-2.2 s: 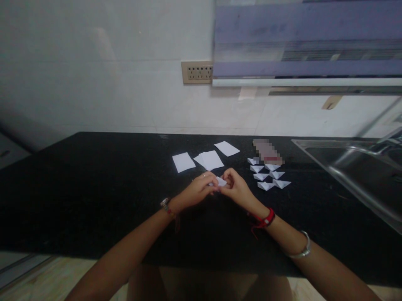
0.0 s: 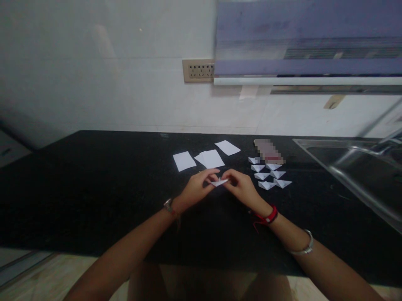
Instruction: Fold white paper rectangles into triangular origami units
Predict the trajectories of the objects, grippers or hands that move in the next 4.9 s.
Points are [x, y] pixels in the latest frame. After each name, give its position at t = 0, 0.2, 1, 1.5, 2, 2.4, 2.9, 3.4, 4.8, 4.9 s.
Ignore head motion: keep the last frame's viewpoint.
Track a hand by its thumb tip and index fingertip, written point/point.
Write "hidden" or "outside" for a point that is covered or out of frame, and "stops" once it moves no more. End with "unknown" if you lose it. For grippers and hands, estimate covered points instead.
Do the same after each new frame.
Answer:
left hand: [215, 185]/[219, 172] [213, 183]/[216, 171] [214, 183]/[216, 184] [216, 183]/[219, 184] [215, 183]/[216, 182] [218, 183]/[220, 183] [217, 181]/[213, 176] [215, 182]/[214, 178] [219, 187]/[216, 186] [219, 188]/[216, 187]
right hand: [224, 183]/[221, 179] [227, 183]/[221, 184] [220, 181]/[220, 176] [220, 182]/[223, 175] [219, 180]/[219, 178] [222, 180]/[221, 177] [222, 179]/[221, 171] [222, 182]/[221, 180] [220, 185]/[221, 180] [220, 184]/[221, 184]

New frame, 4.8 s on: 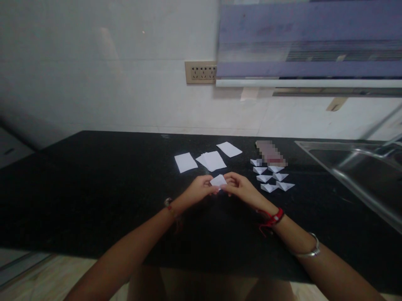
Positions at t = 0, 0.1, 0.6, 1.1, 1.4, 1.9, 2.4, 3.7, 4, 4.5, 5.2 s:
folded white paper: [219, 181] [220, 183] [221, 187] [223, 190] [224, 190] [223, 183] [221, 188] [220, 193] stops
left hand: [221, 189]/[218, 188] [221, 191]/[218, 189] [219, 185]/[216, 192] [220, 186]/[216, 193] [223, 187]/[219, 193] [220, 185]/[220, 185] [217, 187]/[218, 189] [213, 191]/[214, 194] [213, 192]/[213, 196] [210, 193]/[211, 198] [202, 194]/[214, 197]
right hand: [222, 187]/[223, 182] [222, 186]/[223, 186] [222, 185]/[225, 189] [223, 183]/[225, 188] [224, 181]/[228, 187] [223, 185]/[226, 191] [225, 190]/[224, 186] [228, 191]/[225, 193] [229, 194]/[226, 197] [227, 197]/[228, 202] [232, 200]/[226, 202]

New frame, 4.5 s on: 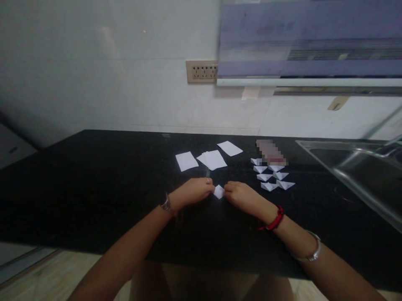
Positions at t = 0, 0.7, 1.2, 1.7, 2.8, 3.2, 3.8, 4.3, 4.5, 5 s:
left hand: [210, 192]/[212, 196] [203, 192]/[215, 195] [204, 194]/[215, 194] [216, 192]/[216, 192] [210, 195]/[212, 197] [206, 197]/[214, 199] [207, 197]/[215, 199] [214, 194]/[213, 186] [213, 194]/[212, 189] [213, 185]/[216, 186]
right hand: [227, 196]/[228, 200] [232, 198]/[226, 201] [232, 193]/[229, 197] [228, 191]/[225, 194] [228, 194]/[225, 196] [234, 194]/[223, 196] [234, 194]/[222, 194] [223, 192]/[222, 189] [223, 193]/[221, 185] [226, 186]/[223, 187]

